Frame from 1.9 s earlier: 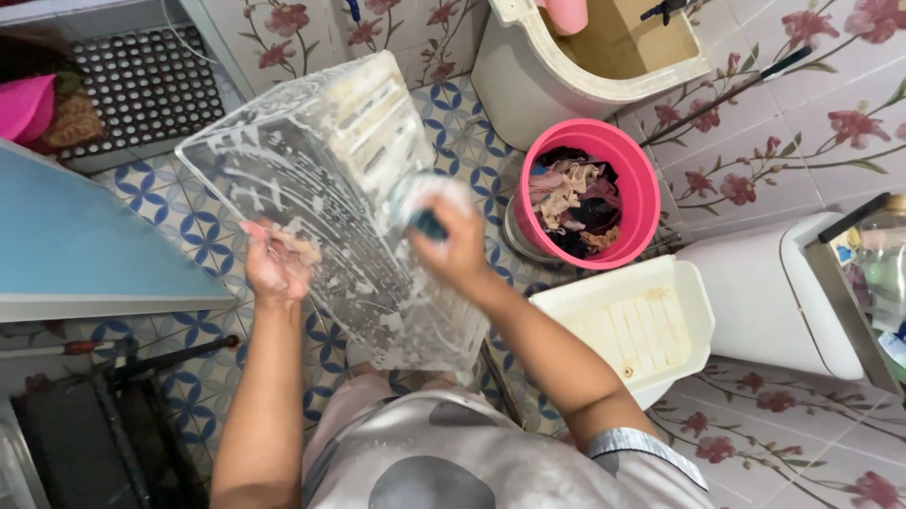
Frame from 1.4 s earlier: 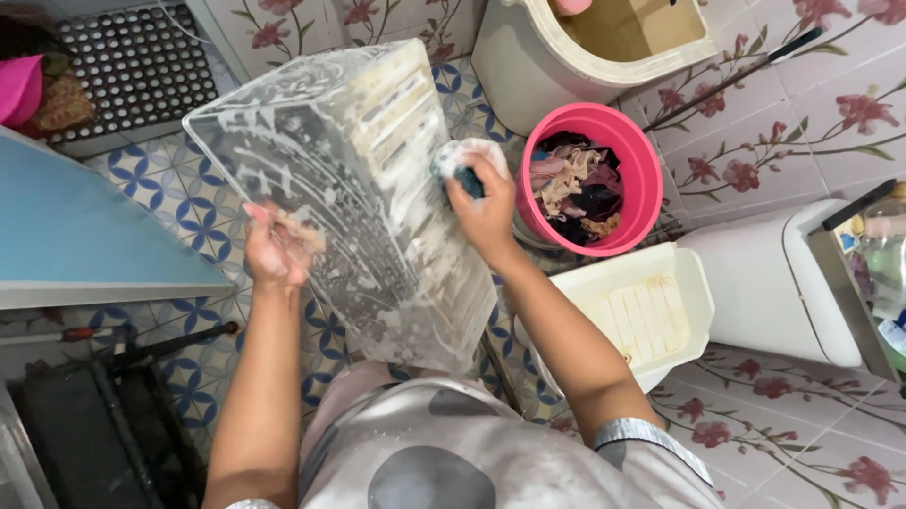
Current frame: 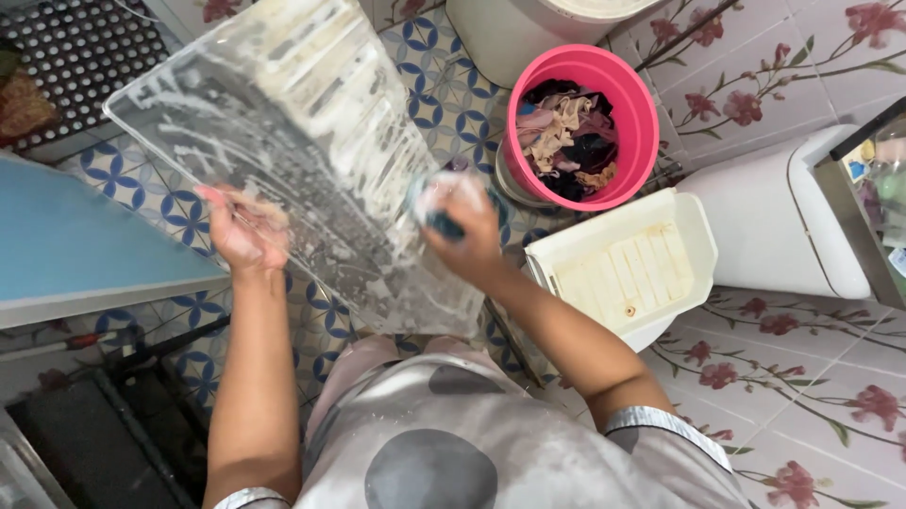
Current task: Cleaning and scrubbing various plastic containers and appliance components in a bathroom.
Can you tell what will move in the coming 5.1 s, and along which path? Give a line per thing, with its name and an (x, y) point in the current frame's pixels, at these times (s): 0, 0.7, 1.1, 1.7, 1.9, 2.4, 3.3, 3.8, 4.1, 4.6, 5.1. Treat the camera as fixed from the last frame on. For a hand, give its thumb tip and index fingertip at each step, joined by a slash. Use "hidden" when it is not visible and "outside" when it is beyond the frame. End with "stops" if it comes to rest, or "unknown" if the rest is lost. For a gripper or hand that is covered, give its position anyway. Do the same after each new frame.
clear plastic drawer: (319, 163) (309, 153) (302, 143) (275, 115) (265, 107) (254, 103) (521, 189) (606, 247) (637, 264) (662, 270) (630, 261)
dark teal scrubbing cloth: (442, 209) (474, 207) (483, 238) (467, 264) (438, 257) (441, 254) (556, 272) (578, 349) (616, 353) (686, 332) (654, 337)
left hand: (199, 195)/(233, 205) (199, 187)/(239, 196) (188, 179)/(232, 189) (132, 149)/(175, 165) (135, 145)/(176, 160) (111, 143)/(150, 154) (492, 196)/(486, 206) (647, 319)/(644, 308) (657, 330)/(670, 326) (678, 338)/(696, 330) (678, 314)/(693, 305)
right hand: (425, 223)/(430, 201) (463, 222)/(470, 204) (472, 245)/(477, 230) (453, 271)/(465, 253) (424, 268)/(430, 244) (428, 273)/(434, 251) (573, 255)/(587, 245) (620, 336)/(612, 341) (656, 357)/(631, 335) (694, 335)/(682, 332) (680, 332)/(675, 319)

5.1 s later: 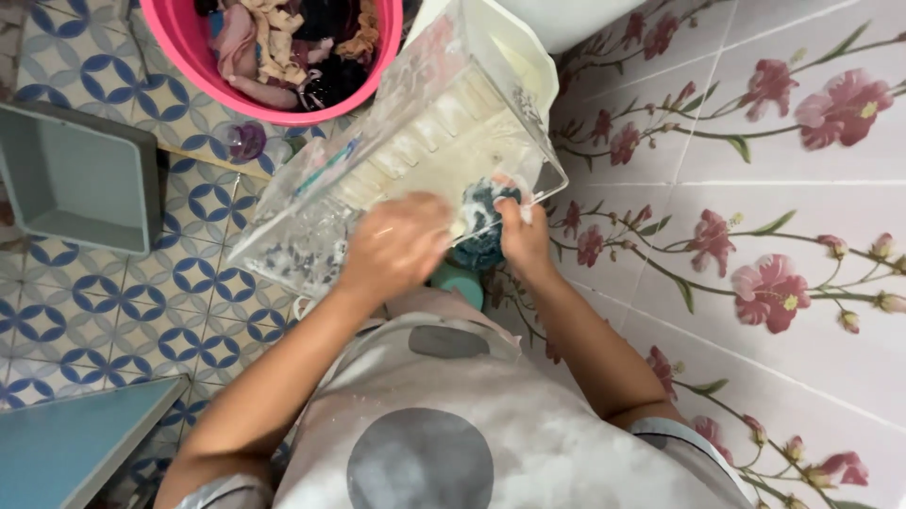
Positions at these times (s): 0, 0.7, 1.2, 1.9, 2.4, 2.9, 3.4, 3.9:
clear plastic drawer: (403, 163) (264, 233) (167, 273) (117, 128) (86, 75) (110, 94) (147, 111) (122, 101)
dark teal scrubbing cloth: (484, 223) (350, 268) (251, 318) (143, 202) (88, 157) (115, 162) (167, 178) (135, 160)
left hand: (443, 233)/(445, 217) (123, 362)/(64, 354) (94, 397)/(92, 391) (35, 302)/(36, 294) (8, 237)/(21, 233) (31, 247)/(42, 243) (46, 230)/(53, 225) (41, 224)/(51, 222)
right hand: (502, 200)/(495, 183) (345, 226)/(337, 221) (231, 279)/(231, 276) (141, 159)/(137, 167) (115, 126)/(98, 127) (134, 138)/(123, 136) (183, 155)/(168, 153) (142, 133)/(134, 136)

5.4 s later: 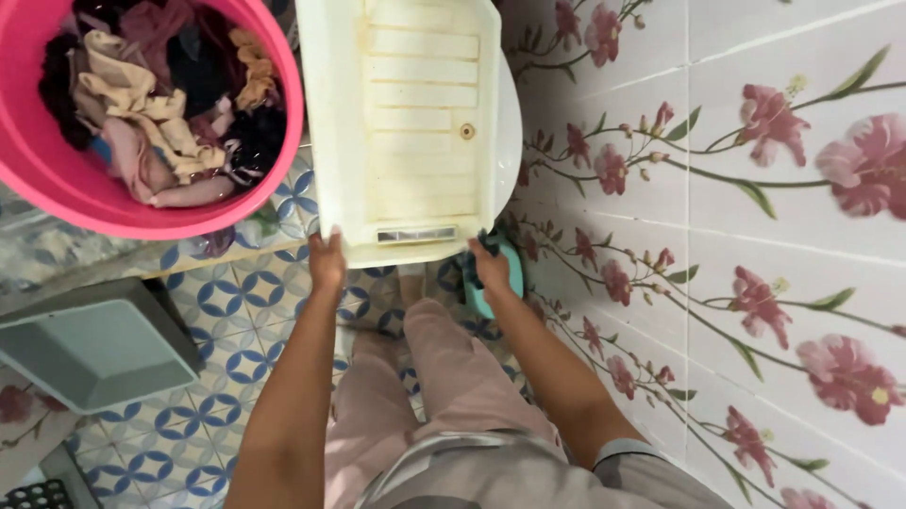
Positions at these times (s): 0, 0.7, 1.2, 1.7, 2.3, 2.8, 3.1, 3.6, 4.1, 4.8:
dark teal scrubbing cloth: (481, 254) (506, 238) hidden hidden (531, 203) (351, 195) (338, 55) outside (375, 184) (368, 209)
cream plastic tray: (411, 113) (483, 107) (548, 109) (536, 114) (424, 100) (432, 96) (428, 95) (409, 86) (419, 90) (431, 115)
left hand: (339, 225)/(328, 225) (442, 197)/(430, 198) (555, 199)/(533, 190) (540, 207)/(521, 193) (359, 212)/(358, 208) (324, 215)/(346, 202) (308, 213)/(344, 202) (314, 187)/(329, 190) (318, 190)/(330, 194) (312, 208)/(326, 204)
right hand: (472, 239)/(481, 248) (498, 225)/(491, 230) (524, 214)/(508, 205) (516, 214)/(503, 211) (520, 198)/(536, 193) (377, 214)/(351, 196) (342, 81)/(333, 66) (379, 17)/outside (398, 193)/(386, 181) (384, 225)/(366, 219)

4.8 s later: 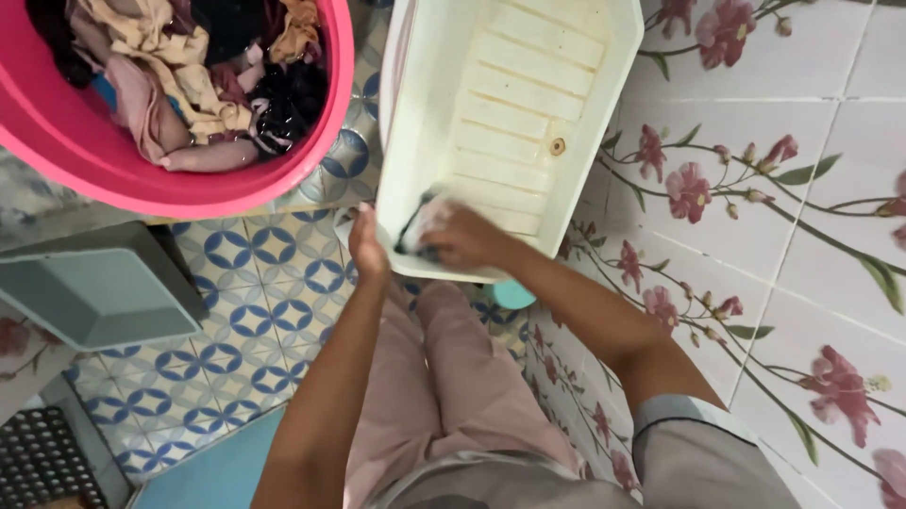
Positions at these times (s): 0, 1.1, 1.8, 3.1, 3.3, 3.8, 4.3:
dark teal scrubbing cloth: (422, 226) outside outside (467, 32) (525, 31) outside (469, 18)
left hand: (355, 208)/(370, 203) (415, 210)/(397, 206) (428, 215)/(406, 207) (428, 212)/(405, 202) stops
right hand: (438, 247)/(419, 238) (538, 20)/outside (507, 24)/outside (482, 69)/(488, 33) (527, 61)/(542, 29) (464, 43)/outside (477, 51)/(479, 6)

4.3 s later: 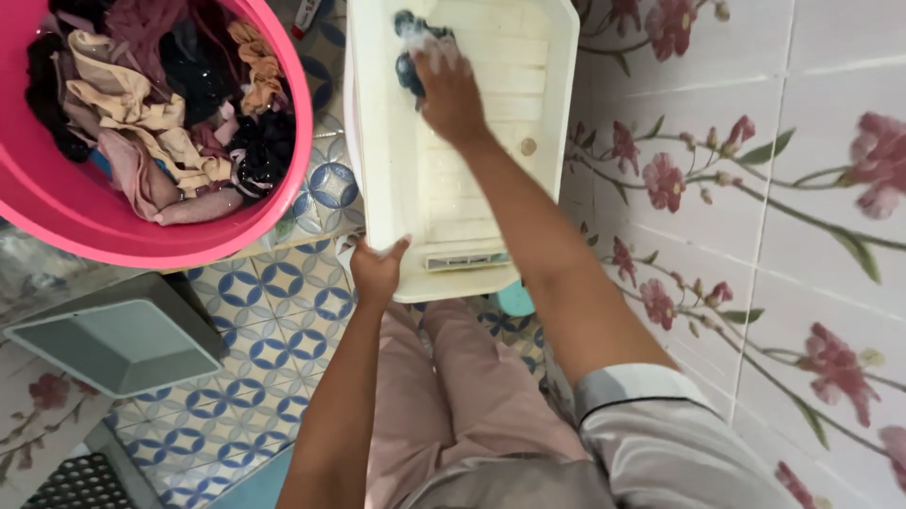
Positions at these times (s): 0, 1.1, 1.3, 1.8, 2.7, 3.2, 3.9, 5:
dark teal scrubbing cloth: (420, 54) (405, 134) (508, 108) (436, 162) (547, 149) (532, 193) (555, 166) (473, 188)
cream plastic tray: (467, 141) (466, 136) (466, 139) (472, 145) (499, 146) (515, 154) (509, 160) (491, 163)
left hand: (408, 237)/(388, 233) (411, 234)/(388, 227) (407, 233)/(386, 228) (410, 237)/(384, 233) (445, 224)/(417, 221) (453, 229)/(428, 227) (445, 228)/(423, 228) (416, 218)/(389, 215)
right hand: (434, 82)/(427, 41) (420, 161)/(410, 121) (501, 143)/(504, 101) (458, 183)/(440, 157) (528, 164)/(556, 136) (532, 179)/(543, 178) (544, 188)/(568, 161) (481, 203)/(477, 185)

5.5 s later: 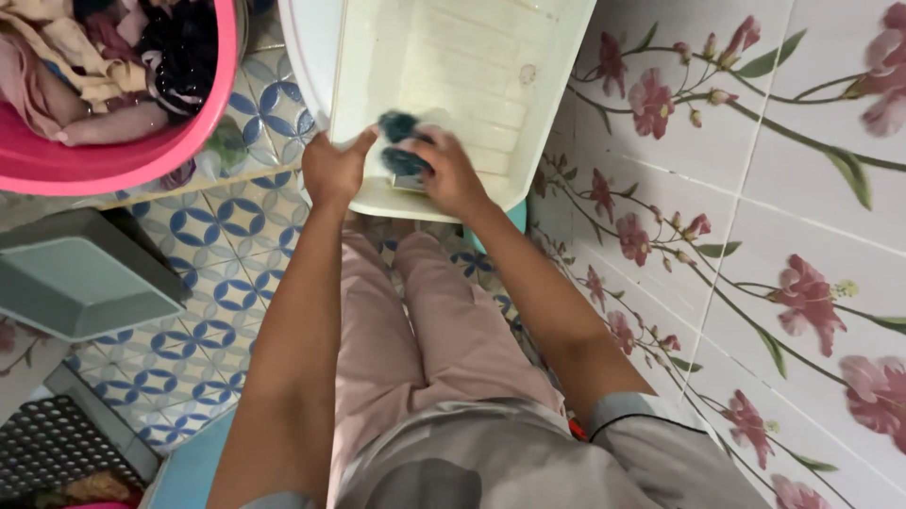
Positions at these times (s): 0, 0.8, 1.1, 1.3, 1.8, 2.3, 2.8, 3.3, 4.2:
dark teal scrubbing cloth: (403, 146) (475, 205) (476, 211) (472, 205) (473, 209) (450, 199) (374, 175) (459, 202) (438, 203)
cream plastic tray: (460, 78) (453, 86) (448, 91) (450, 92) (448, 93) (447, 90) (448, 93) (448, 99) (444, 100)
left hand: (378, 134)/(338, 138) (367, 130)/(329, 120) (367, 129)/(335, 119) (369, 130)/(336, 121) (367, 128)/(337, 124) (365, 126)/(339, 128) (366, 131)/(337, 135) (367, 130)/(336, 137) (363, 136)/(330, 145)
right hand: (433, 176)/(409, 147) (478, 222)/(477, 203) (482, 224)/(471, 204) (479, 220)/(477, 211) (480, 219)/(469, 204) (461, 208)/(459, 192) (376, 184)/(371, 169) (474, 214)/(449, 208) (444, 208)/(445, 197)

